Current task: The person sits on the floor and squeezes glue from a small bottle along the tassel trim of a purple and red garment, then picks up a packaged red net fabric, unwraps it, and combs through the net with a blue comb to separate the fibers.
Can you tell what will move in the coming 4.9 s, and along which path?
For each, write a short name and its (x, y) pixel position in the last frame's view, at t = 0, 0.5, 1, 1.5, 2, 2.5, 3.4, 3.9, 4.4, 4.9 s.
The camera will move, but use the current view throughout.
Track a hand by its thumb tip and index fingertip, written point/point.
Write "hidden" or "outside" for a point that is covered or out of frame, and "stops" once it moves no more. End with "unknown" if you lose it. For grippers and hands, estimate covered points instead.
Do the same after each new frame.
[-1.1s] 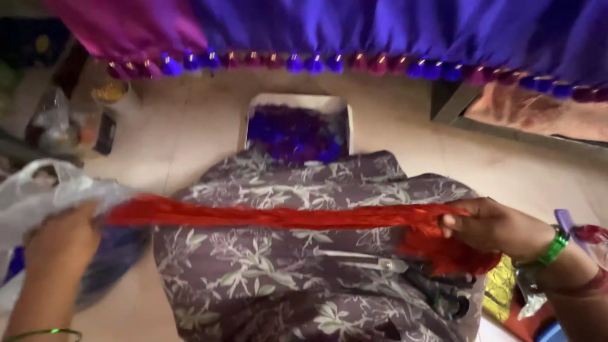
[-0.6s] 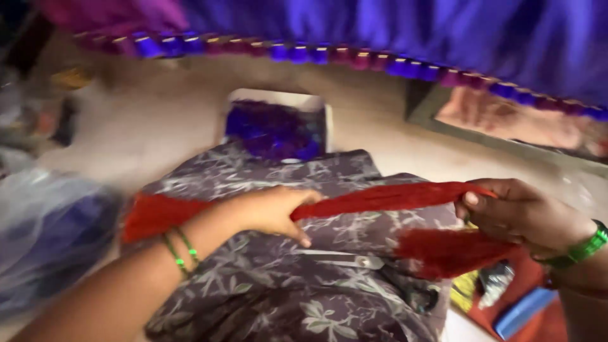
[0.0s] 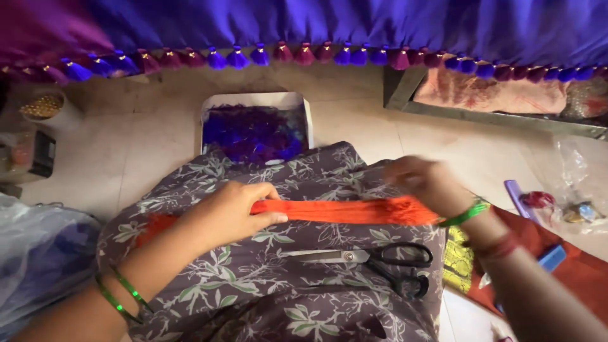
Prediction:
red-orange net fiber bundle: (309, 210) (299, 206) (319, 205) (331, 194) (333, 167) (340, 190) (350, 189) (322, 192) (323, 200) (328, 183)
left hand: (283, 220)/(276, 207) (264, 180)/(270, 177) (276, 185)/(283, 189) (291, 167)/(285, 160) (318, 124)/(316, 109) (308, 156)/(310, 158) (337, 159)/(336, 160) (263, 157)/(264, 170) (275, 171)/(279, 182) (259, 149)/(264, 159)
right hand: (393, 187)/(387, 175) (374, 196)/(373, 191) (456, 184)/(449, 188) (478, 188)/(469, 174) (375, 170)/(372, 168) (465, 155)/(454, 157) (360, 182)/(358, 170) (449, 208)/(443, 214) (452, 221)/(442, 196) (460, 240)/(463, 213)

